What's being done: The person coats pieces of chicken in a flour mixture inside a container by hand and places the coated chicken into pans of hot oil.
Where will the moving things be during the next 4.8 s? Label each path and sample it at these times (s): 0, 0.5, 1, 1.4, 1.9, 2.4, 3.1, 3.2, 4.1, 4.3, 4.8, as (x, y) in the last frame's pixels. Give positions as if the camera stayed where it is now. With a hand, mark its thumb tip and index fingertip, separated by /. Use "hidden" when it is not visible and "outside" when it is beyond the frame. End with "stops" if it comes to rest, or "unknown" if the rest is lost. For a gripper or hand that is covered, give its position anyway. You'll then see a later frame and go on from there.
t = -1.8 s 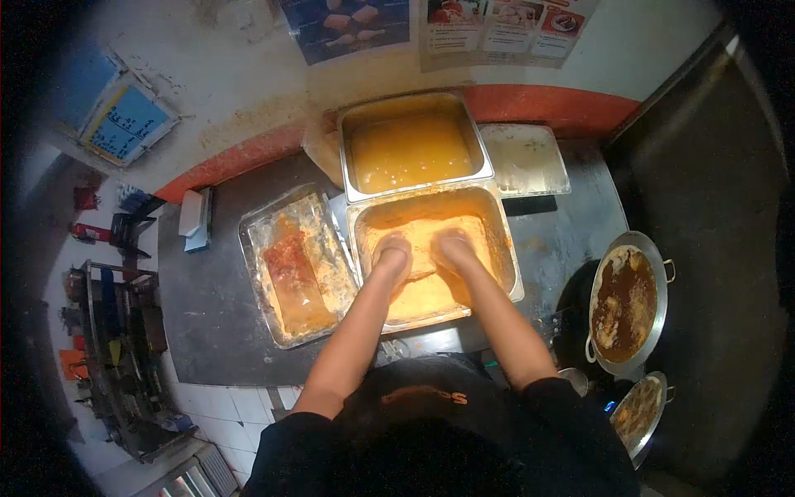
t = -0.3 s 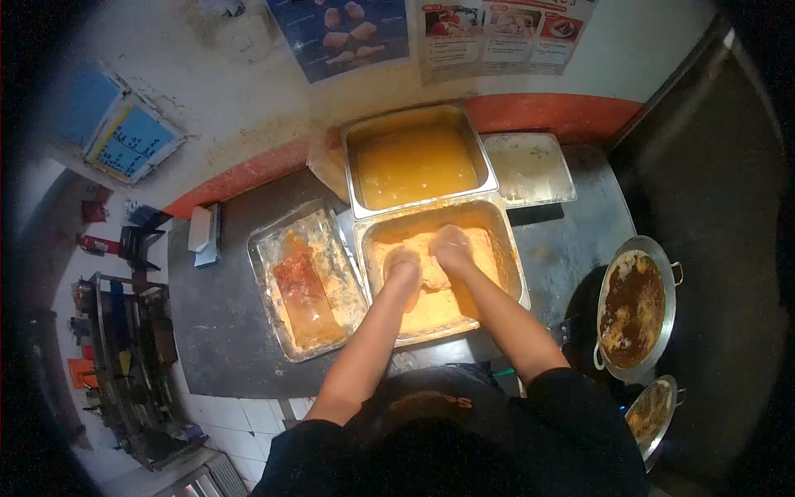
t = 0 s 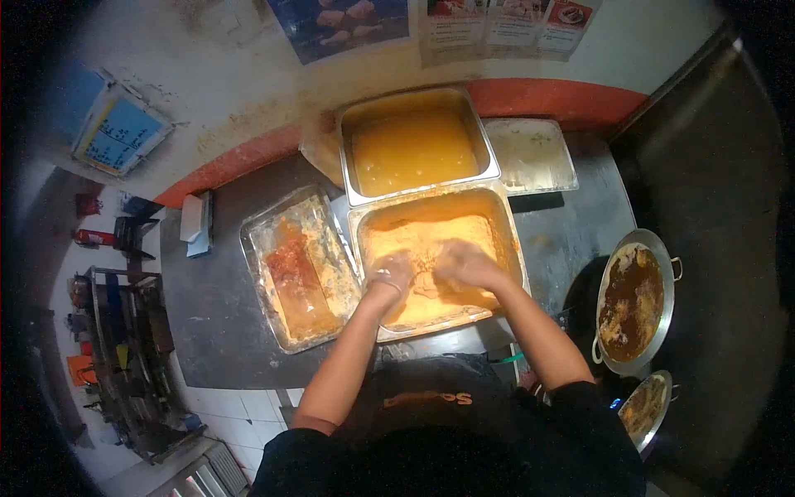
flour-coated chicken piece: (425, 270) (419, 262) (430, 258) (429, 257) (424, 268) (465, 239) (443, 245) (438, 257) (433, 275) (427, 245) (435, 248)
left hand: (411, 267)/(412, 269) (403, 254)/(408, 254) (425, 250)/(425, 246) (410, 242)/(410, 242) (419, 252)/(426, 249) (410, 261)/(407, 265) (445, 241)/(443, 234) (433, 245)/(433, 241) (422, 267)/(420, 266) (418, 242)/(415, 234) (418, 244)/(420, 239)
right hand: (436, 270)/(436, 261) (426, 262)/(424, 248) (427, 263)/(433, 254) (442, 240)/(443, 243) (421, 284)/(428, 274) (459, 248)/(470, 251) (448, 240)/(446, 235) (445, 244)/(439, 243) (442, 270)/(440, 276) (433, 248)/(433, 248) (450, 246)/(448, 238)

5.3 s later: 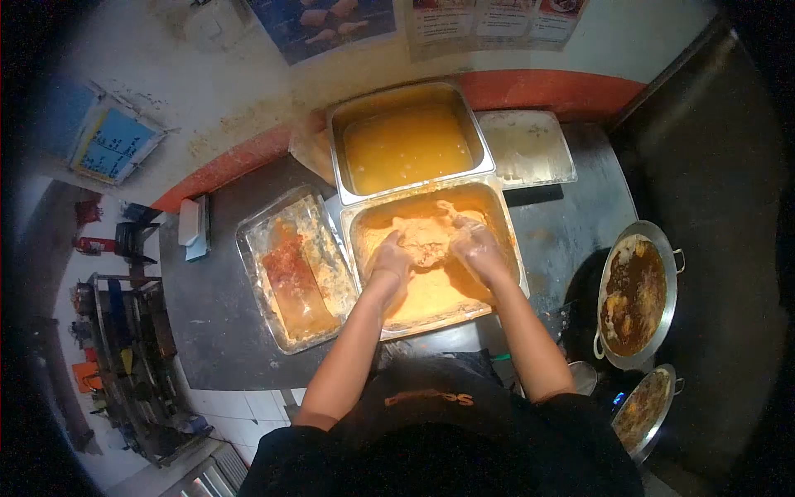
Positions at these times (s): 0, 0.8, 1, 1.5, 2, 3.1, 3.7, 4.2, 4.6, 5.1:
flour-coated chicken piece: (427, 241) (433, 268) (434, 234) (429, 250) (415, 231) (428, 236) (417, 248) (424, 247) (416, 242) (463, 256)
left hand: (414, 246)/(412, 235) (425, 262)/(424, 261) (430, 239)/(426, 229) (416, 254)/(417, 250) (405, 254)/(402, 234) (395, 241)/(393, 229) (386, 226)/(394, 226) (399, 241)/(401, 237) (398, 239)/(397, 236) (380, 264)/(381, 243)
right hand: (450, 237)/(449, 227) (442, 272)/(442, 277) (441, 241)/(446, 230) (447, 253)/(448, 251) (426, 233)/(428, 218) (446, 243)/(450, 251) (426, 248)/(441, 253) (423, 248)/(437, 247) (430, 246)/(436, 253) (483, 259)/(479, 258)

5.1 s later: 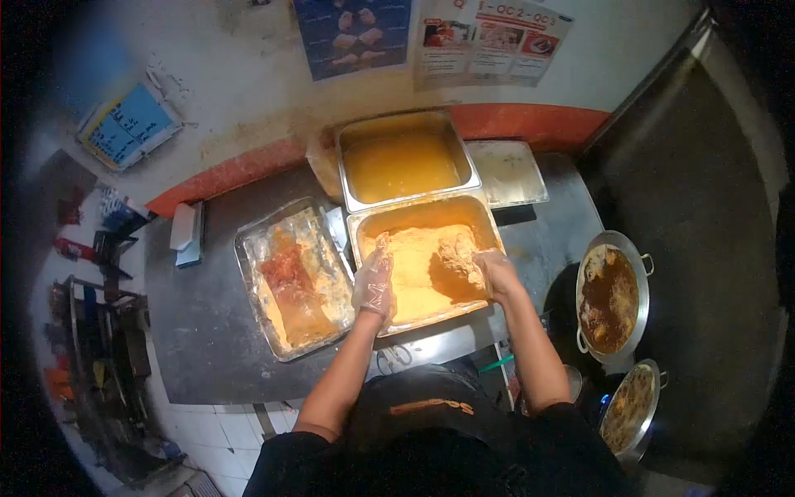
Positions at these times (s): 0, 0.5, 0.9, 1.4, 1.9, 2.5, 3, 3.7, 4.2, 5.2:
flour-coated chicken piece: (457, 257) (519, 298) (599, 369) (633, 455) (632, 444) (624, 435) hidden hidden hidden hidden
left hand: (383, 265)/(383, 247) (403, 265)/(402, 246) (436, 274)/(435, 259) (503, 307)/(500, 291) (505, 326)/(502, 311) (507, 342)/(505, 323) (512, 339)/(505, 311) (437, 260)/(432, 238) (425, 254)/(421, 235) (420, 308)/(425, 276)
right hand: (475, 259)/(472, 259) (535, 300)/(521, 283) (611, 393)/(612, 370) (636, 456)/(634, 461) (637, 446)/(636, 449) (629, 447)/(627, 448) (652, 435)/(654, 429) (482, 272)/(460, 258) (492, 265)/(484, 235) (460, 243)/(460, 234)

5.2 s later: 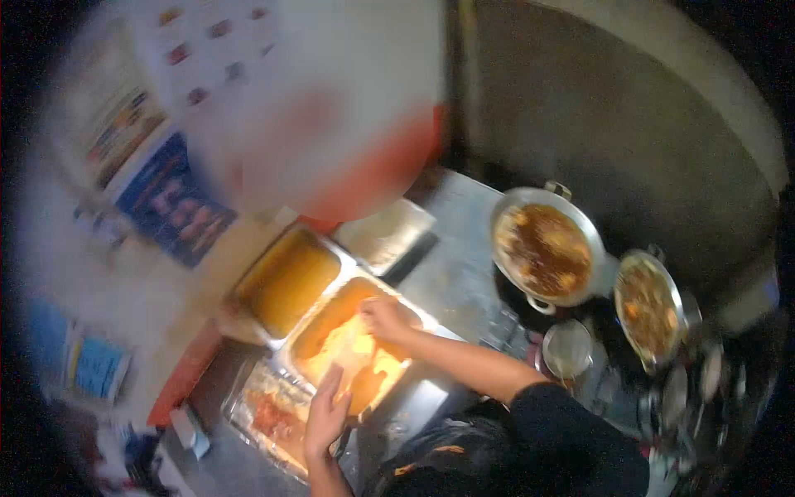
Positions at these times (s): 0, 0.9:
left hand: (348, 393)/(338, 368) (309, 416)/(301, 408)
right hand: (365, 319)/(361, 313) (421, 344)/(422, 332)

